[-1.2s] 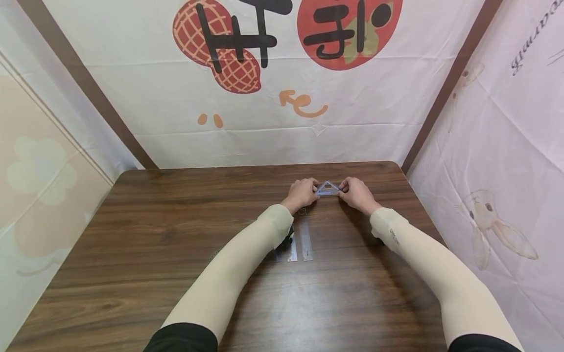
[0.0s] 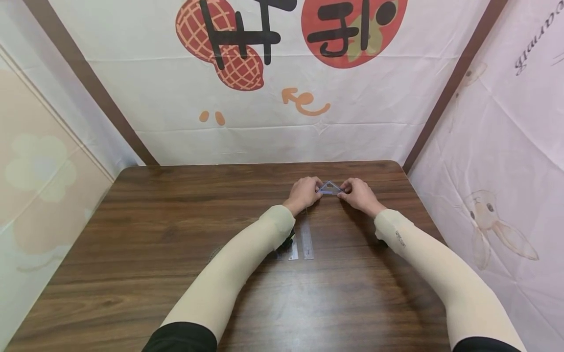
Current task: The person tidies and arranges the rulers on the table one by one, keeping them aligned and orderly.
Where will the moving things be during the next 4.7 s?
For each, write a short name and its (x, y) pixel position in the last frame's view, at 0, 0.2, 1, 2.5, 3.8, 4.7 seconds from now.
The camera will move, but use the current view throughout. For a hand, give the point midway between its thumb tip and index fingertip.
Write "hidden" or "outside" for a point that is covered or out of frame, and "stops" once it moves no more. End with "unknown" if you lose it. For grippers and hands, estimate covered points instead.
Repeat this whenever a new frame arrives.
clear blue triangle ruler: (330, 190) (330, 190) (332, 196) (334, 224) (336, 244) (336, 245)
left hand: (311, 189) (311, 189) (313, 198) (315, 226) (315, 247) (314, 249)
right hand: (328, 192) (328, 192) (331, 199) (336, 227) (337, 248) (337, 249)

